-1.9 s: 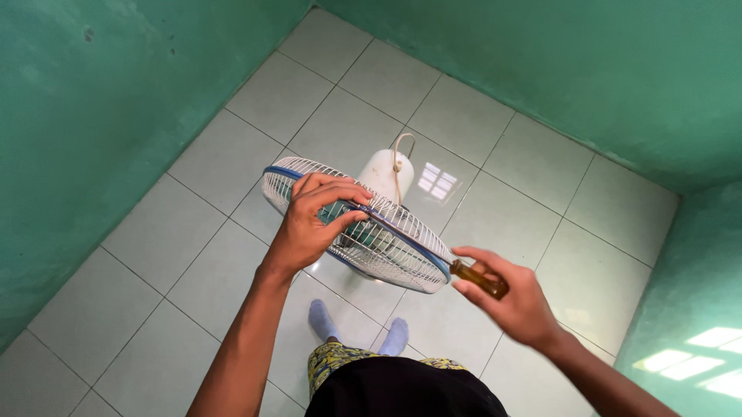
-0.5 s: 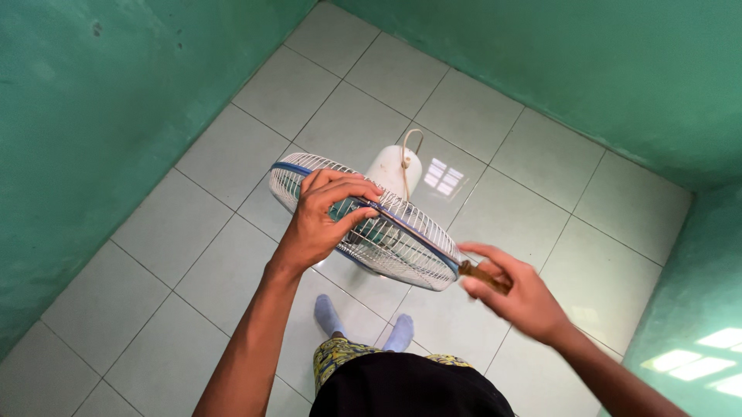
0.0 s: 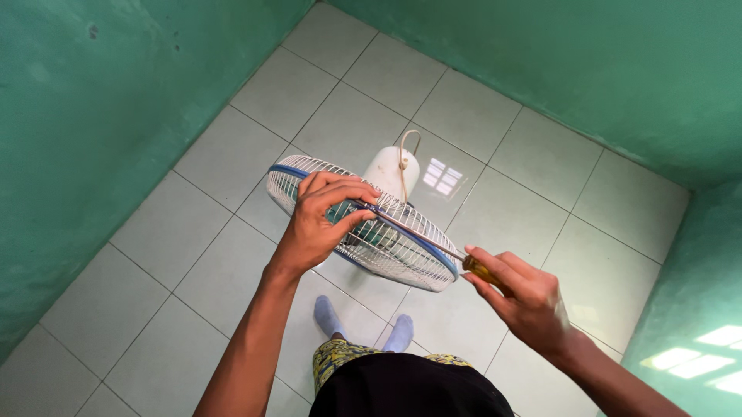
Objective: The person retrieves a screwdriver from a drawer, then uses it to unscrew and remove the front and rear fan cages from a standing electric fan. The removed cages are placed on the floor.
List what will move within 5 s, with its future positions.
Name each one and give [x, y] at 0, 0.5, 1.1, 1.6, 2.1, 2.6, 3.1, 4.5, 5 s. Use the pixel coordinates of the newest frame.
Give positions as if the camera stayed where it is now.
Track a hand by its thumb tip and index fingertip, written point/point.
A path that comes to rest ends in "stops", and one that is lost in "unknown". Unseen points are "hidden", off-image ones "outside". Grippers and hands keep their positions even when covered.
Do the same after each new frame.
right hand: [472, 275]/[465, 253] [469, 270]/[453, 268] [478, 257]/[451, 271] [496, 239]/[466, 270] [487, 254]/[465, 253] [477, 267]/[469, 244] [477, 272]/[468, 244] [479, 266]/[471, 248] [476, 259]/[463, 261]

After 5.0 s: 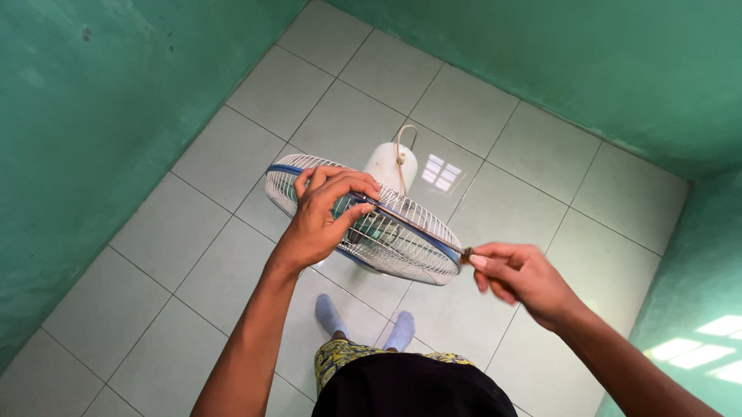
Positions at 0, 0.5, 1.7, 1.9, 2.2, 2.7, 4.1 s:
screwdriver with amber handle: [466, 254] [468, 260] [473, 264] [471, 268] [467, 270] [470, 276] [477, 263]
left hand: [371, 211]/[374, 198] [372, 212]/[373, 199] [375, 221]/[376, 209] [375, 224]/[377, 212] [373, 229]/[374, 216] [374, 229]/[376, 218] [374, 220]/[365, 208]
right hand: [476, 261]/[463, 264] [487, 250]/[464, 280] [482, 274]/[483, 280] [486, 263]/[476, 293] [476, 276]/[477, 283] [482, 272]/[470, 292] [478, 282]/[487, 260]

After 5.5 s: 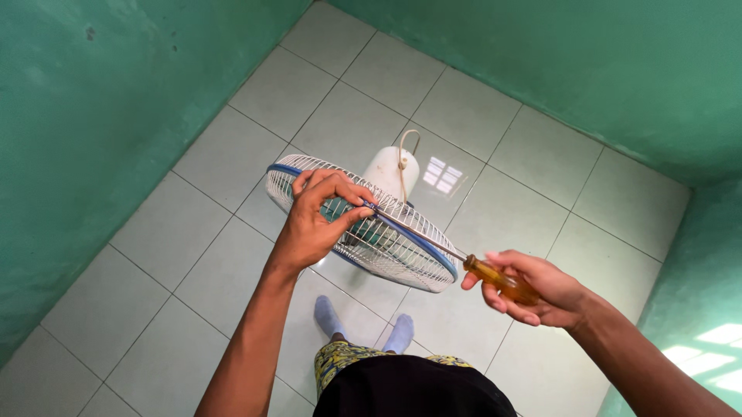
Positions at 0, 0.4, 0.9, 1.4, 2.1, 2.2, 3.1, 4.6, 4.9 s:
right hand: [491, 251]/[468, 285] [476, 273]/[480, 247] [476, 254]/[445, 278] [495, 245]/[455, 264] [489, 266]/[464, 253] [499, 248]/[455, 274] [501, 255]/[461, 272] [488, 259]/[466, 266] [495, 264]/[482, 239]

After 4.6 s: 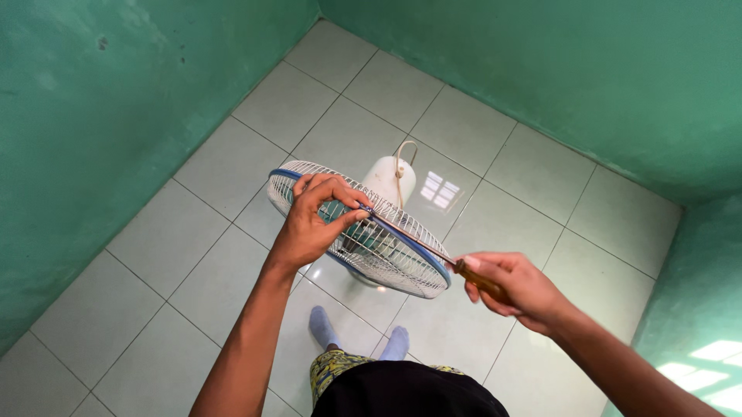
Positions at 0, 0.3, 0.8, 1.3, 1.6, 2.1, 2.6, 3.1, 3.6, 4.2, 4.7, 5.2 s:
screwdriver with amber handle: [459, 266] [462, 263] [467, 259] [461, 261] [464, 263] [466, 261] [467, 258] [469, 257] [467, 259] [465, 261] [470, 260] [471, 257]
right hand: [471, 261]/[451, 267] [476, 266]/[466, 241] [481, 256]/[454, 266] [477, 257]/[451, 267] [480, 259]/[453, 269] [480, 252]/[454, 279] [487, 244]/[468, 270] [470, 274]/[471, 247] [473, 267]/[469, 254] [474, 262]/[455, 254] [488, 249]/[456, 266] [492, 241]/[461, 273]

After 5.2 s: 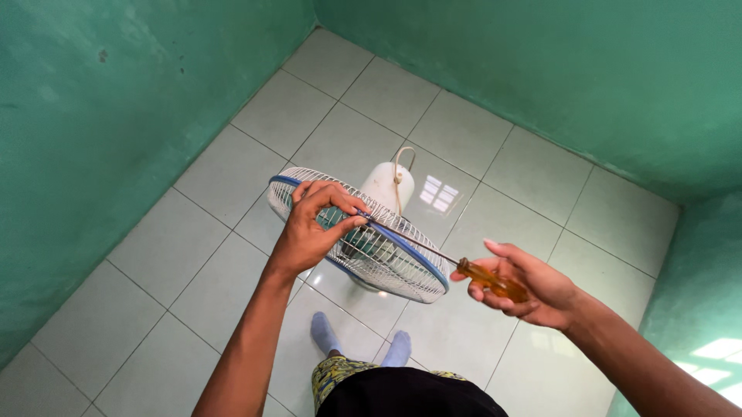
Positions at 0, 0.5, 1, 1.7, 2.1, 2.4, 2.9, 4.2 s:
screwdriver with amber handle: [463, 265] [464, 268] [469, 267] [468, 273] [473, 272] [467, 279] [472, 276] [479, 271]
right hand: [484, 250]/[453, 281] [475, 265]/[463, 268] [470, 279]/[471, 253] [482, 266]/[460, 282] [473, 285]/[478, 262] [480, 265]/[464, 301] [485, 259]/[473, 298] [474, 284]/[490, 280]

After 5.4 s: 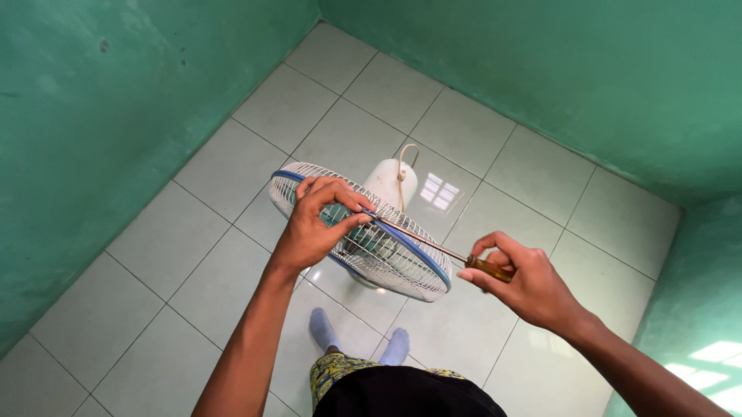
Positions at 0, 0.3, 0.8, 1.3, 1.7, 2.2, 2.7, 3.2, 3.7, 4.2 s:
screwdriver with amber handle: [470, 262] [471, 262] [466, 260] [468, 263] [469, 263] [471, 263] [480, 271] [406, 214] [394, 218] [398, 220]
right hand: [465, 270]/[474, 262] [464, 274]/[476, 268] [470, 269]/[474, 273] [463, 271]/[468, 261] [466, 277]/[472, 261] [468, 273]/[476, 263] [470, 289]/[480, 271] [382, 242]/[395, 218] [380, 233]/[394, 218] [385, 233]/[398, 219]

